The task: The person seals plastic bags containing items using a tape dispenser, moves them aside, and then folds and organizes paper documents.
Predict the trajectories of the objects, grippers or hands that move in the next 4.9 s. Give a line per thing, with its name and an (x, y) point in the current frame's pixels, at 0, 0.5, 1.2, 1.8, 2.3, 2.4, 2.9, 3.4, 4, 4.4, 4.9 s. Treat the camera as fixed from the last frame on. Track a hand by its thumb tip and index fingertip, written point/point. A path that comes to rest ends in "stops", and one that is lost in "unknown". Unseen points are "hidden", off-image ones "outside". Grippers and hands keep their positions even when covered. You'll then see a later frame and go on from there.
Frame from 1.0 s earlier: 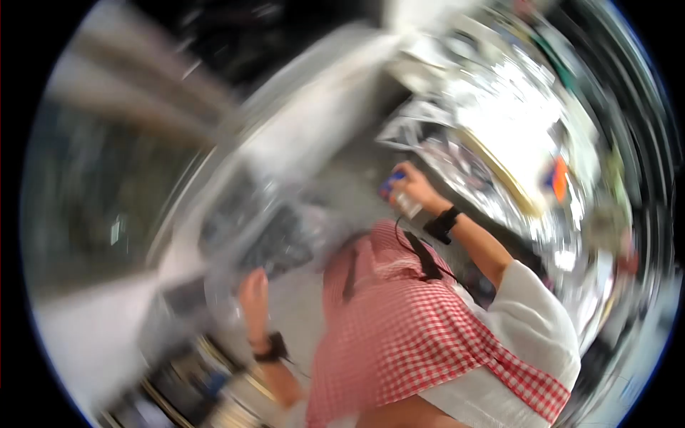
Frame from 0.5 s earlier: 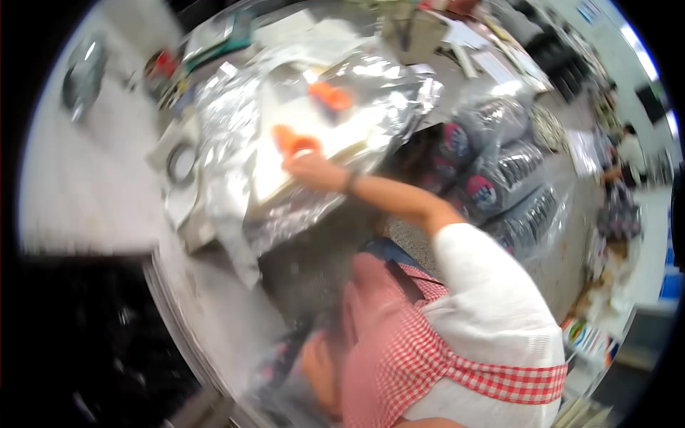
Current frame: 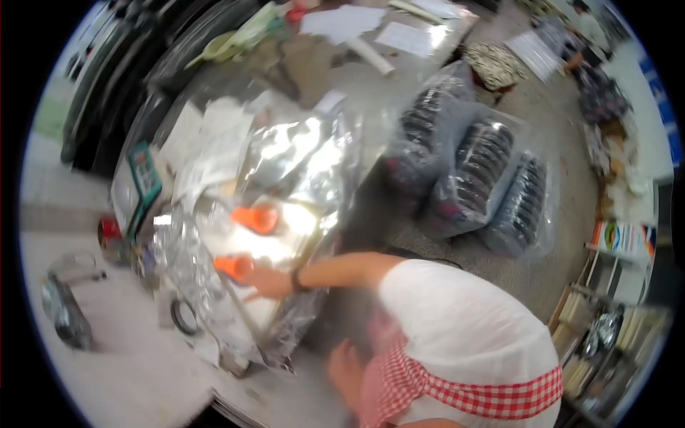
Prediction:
white label sheets: (439, 6) (439, 6) (439, 6) (439, 6) (439, 6) (439, 6) (438, 4) (529, 54) (620, 211) (612, 288) (565, 382)
left hand: (353, 352)/(347, 344) (385, 280)/(388, 272) (584, 259)/(593, 242) (584, 166)/(582, 153) (556, 120)/(549, 116) (551, 113)/(544, 111) (541, 81)/(535, 81) (541, 69)/(527, 72) (623, 225)/(614, 223) (616, 303)/(607, 307) (569, 370)/(562, 372)
right hand: (249, 301)/(241, 281) (474, 297)/(474, 294) (556, 301)/(554, 299) (574, 220)/(571, 218) (515, 70)/(514, 70) (489, 47)/(488, 46) (441, 12)/(436, 9) (545, 61)/(537, 51) (613, 193)/(611, 196) (603, 268)/(607, 273) (571, 349)/(570, 356)

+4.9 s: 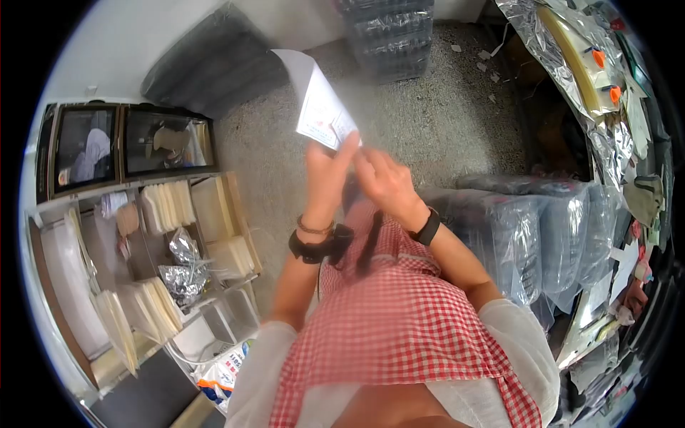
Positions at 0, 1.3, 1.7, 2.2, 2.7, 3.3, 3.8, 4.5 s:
white label sheets: (321, 105) outside outside outside outside outside outside outside
left hand: (337, 130)/(340, 122) outside outside outside outside outside outside outside
right hand: (363, 169)/(359, 155) outside outside outside outside outside outside outside

